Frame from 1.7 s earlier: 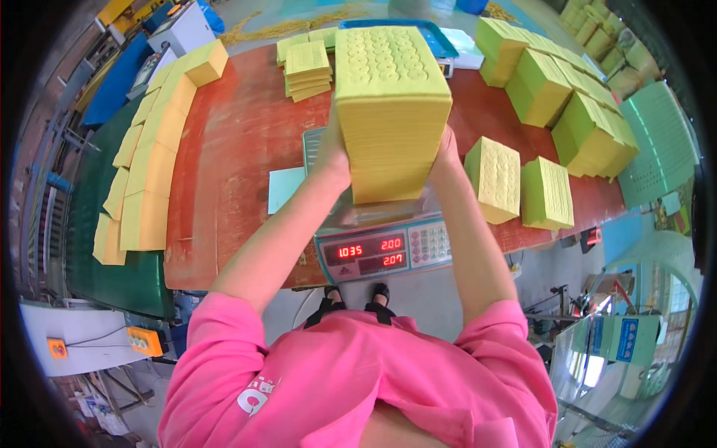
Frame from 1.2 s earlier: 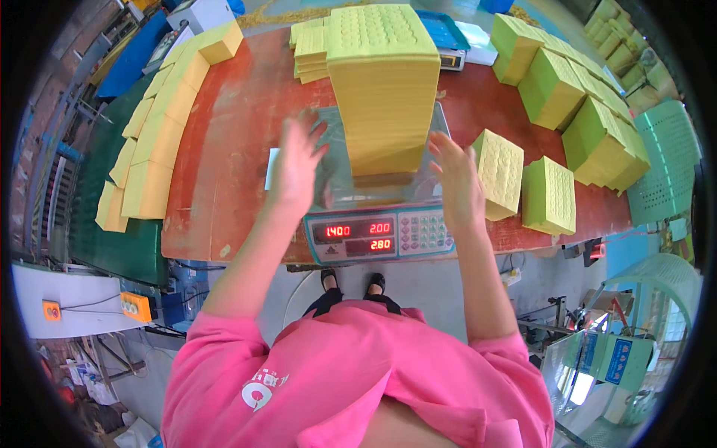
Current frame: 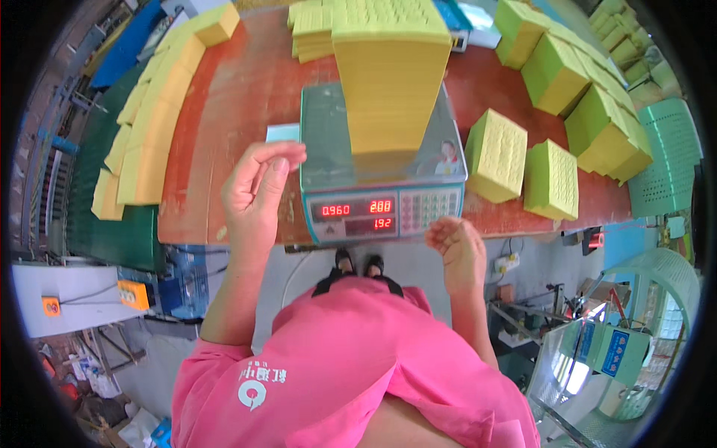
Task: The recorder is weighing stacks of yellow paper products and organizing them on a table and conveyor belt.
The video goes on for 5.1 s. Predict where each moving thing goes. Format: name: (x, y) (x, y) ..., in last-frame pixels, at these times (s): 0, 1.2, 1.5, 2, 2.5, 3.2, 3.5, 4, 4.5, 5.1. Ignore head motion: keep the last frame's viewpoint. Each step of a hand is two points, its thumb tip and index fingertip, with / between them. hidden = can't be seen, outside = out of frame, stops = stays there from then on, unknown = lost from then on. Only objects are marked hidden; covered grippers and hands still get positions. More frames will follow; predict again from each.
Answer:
thin bunch of yellow sheets: hidden (414, 58) (479, 140) (566, 185) (560, 178) (569, 177) (569, 177) (569, 177) (569, 177) hidden
few embossed yellow sheets: hidden hidden hidden hidden hidden (397, 19) (384, 20) (386, 11) (461, 122) (554, 177)
left hand: (282, 160)/(293, 146) (371, 109)/(393, 95) (449, 222)/(467, 204) (546, 202)/(537, 179) (549, 201)/(539, 178) (394, 60)/(405, 30) (372, 56)/(377, 34) (378, 44)/(375, 38) (473, 206)/(476, 184) (448, 181)/(452, 149)
right hand: (465, 223)/(443, 220) (461, 179)/(431, 158) (509, 179)/(510, 144) (580, 198)/(581, 181) (575, 193)/(580, 177) (544, 181)/(543, 165) (490, 183)/(486, 169) (481, 185)/(476, 171) (512, 147)/(506, 118) (573, 188)/(576, 170)

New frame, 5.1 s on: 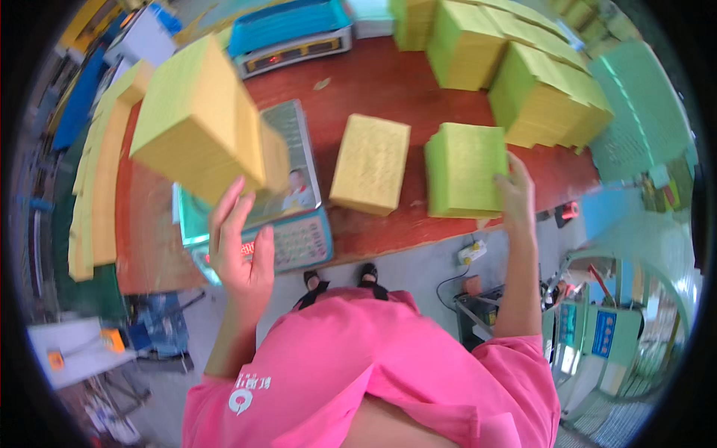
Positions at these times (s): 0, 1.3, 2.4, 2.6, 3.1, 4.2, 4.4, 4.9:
tall yellow paper stack: (202, 125) (215, 138) (305, 115) (456, 43) (465, 62) (499, 88) (509, 98) (509, 98)
left hand: (259, 227)/(249, 197) (154, 125)/(184, 117) (197, 114)/(217, 85) (409, 11)/outside (466, 23)/(468, 36) (508, 80)/(490, 88) (494, 112)/(461, 80) (166, 215)/(169, 198)
right hand: (499, 177)/(502, 154) (262, 107)/(256, 113) (387, 158)/(385, 141) (514, 89)/(516, 79) (503, 102)/(496, 96) (514, 148)/(510, 139) (507, 134)/(498, 120) (181, 231)/(173, 221)

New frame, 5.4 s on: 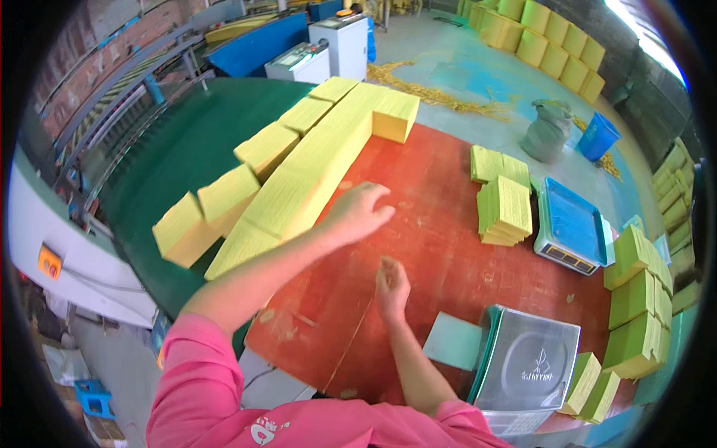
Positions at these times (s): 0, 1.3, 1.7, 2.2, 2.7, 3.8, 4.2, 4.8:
yellow paper block: (394, 115) (391, 119) (387, 174) (346, 321) (346, 369) (541, 342) (535, 357) (538, 361)
left hand: (389, 210)/(385, 193) (412, 101)/(404, 88) (416, 162)/(410, 143) (378, 319)/(375, 288) (341, 381)/(333, 349) (524, 359)/(527, 347) (423, 384)/(433, 380) (236, 245)/(242, 243)
right hand: (380, 274)/(381, 264) (361, 288)/(360, 276) (373, 282)/(371, 274) (401, 297)/(390, 287) (387, 401)/(380, 394) (569, 378)/(579, 355) (545, 390)/(559, 367) (404, 426)/(404, 411)

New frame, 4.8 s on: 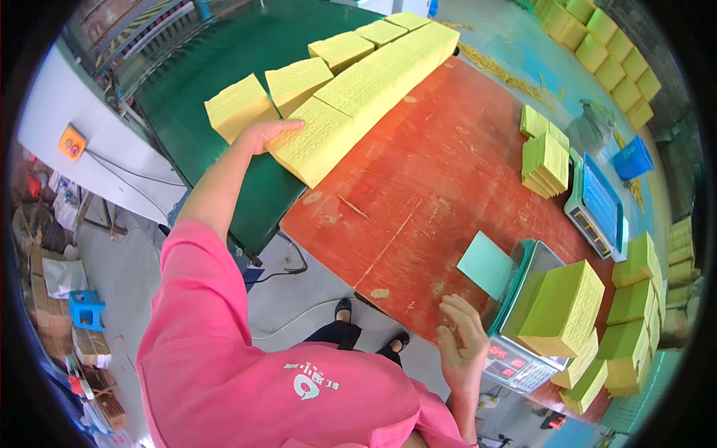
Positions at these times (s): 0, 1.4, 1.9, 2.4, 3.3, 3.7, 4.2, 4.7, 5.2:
yellow paper block: (310, 140) (393, 303) (400, 304) (611, 296) (598, 294) (593, 287) (596, 260) (601, 290) (601, 290)
left hand: (301, 123)/(304, 127) (352, 312)/(368, 296) (366, 316)/(383, 296) (626, 285)/(608, 273) (620, 292)/(592, 275) (598, 262)/(577, 253) (565, 259)/(563, 254) (527, 310)/(529, 286) (418, 345)/(430, 325)
right hand: (443, 330)/(449, 310) (419, 320)/(428, 308) (456, 333)/(464, 311) (624, 320)/(612, 304) (606, 309)/(591, 300) (597, 310)/(586, 300) (603, 290)/(593, 269) (599, 442)/(598, 442) unknown

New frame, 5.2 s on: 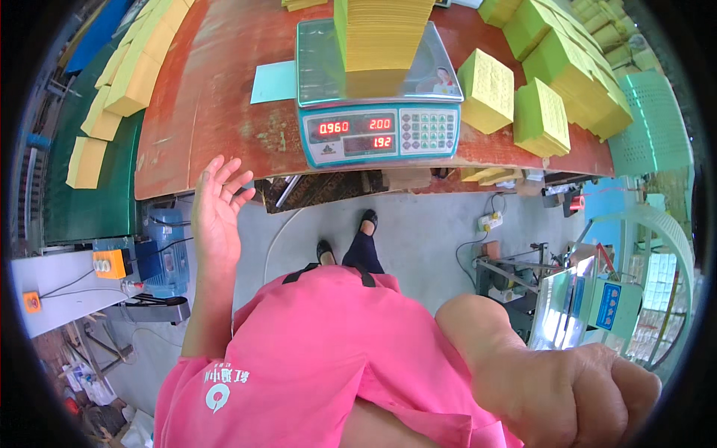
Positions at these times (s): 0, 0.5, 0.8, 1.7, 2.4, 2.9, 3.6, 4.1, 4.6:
yellow paper block: (381, 45) (381, 45) (381, 45) (381, 45) (381, 45) (381, 45) (381, 45) (381, 45) (366, 45)
yellow paper block: (383, 9) (383, 9) (383, 9) (383, 9) (383, 9) (383, 9) (383, 9) (383, 9) outside
thin bunch of yellow sheets: hidden hidden hidden outside (524, 90) (546, 119) (546, 117) (559, 115) (559, 115)
left hand: (205, 176)/(222, 157) (224, 182)/(242, 156) (263, 114)/(276, 91) outside (504, 105)/(507, 68) (536, 123)/(529, 114) (541, 131)/(528, 113) outside outside

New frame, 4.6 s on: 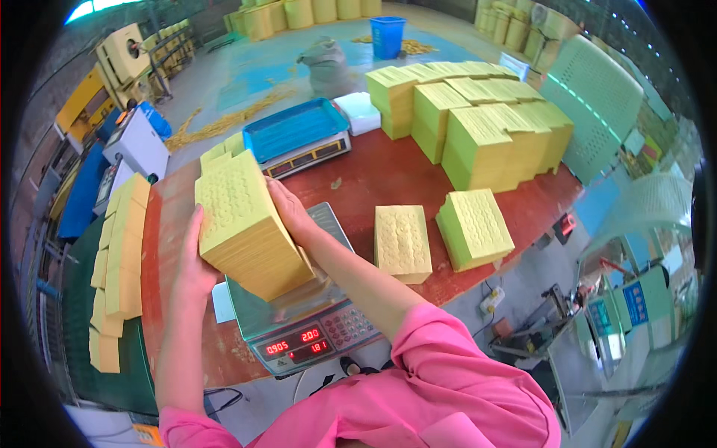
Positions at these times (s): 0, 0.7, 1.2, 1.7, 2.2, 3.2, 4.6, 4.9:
yellow paper block: (274, 260) (290, 318) (381, 271) (398, 167) (414, 176) (426, 143) (225, 207) (225, 207)
yellow paper block: (241, 213) (260, 255) (332, 235) (373, 125) (406, 132) (420, 111) (197, 192) (197, 192)
yellow paper block: (123, 293) (123, 293) (123, 293) (123, 293) (123, 293) (123, 293) (134, 295) (139, 293)
left hand: (196, 208)/(223, 203) (222, 248)/(249, 246) (287, 234)/(311, 233) (354, 122)/(365, 128) (392, 126)/(391, 138) (406, 126)/(398, 133) (118, 282)/(120, 283) (123, 285)/(128, 282)
right hand: (276, 183)/(267, 177) (354, 293)/(348, 280) (399, 279)/(385, 277) (417, 147)/(404, 155) (432, 164)/(432, 173) (419, 171)/(415, 169) (130, 286)/(139, 273) (142, 294)/(152, 281)

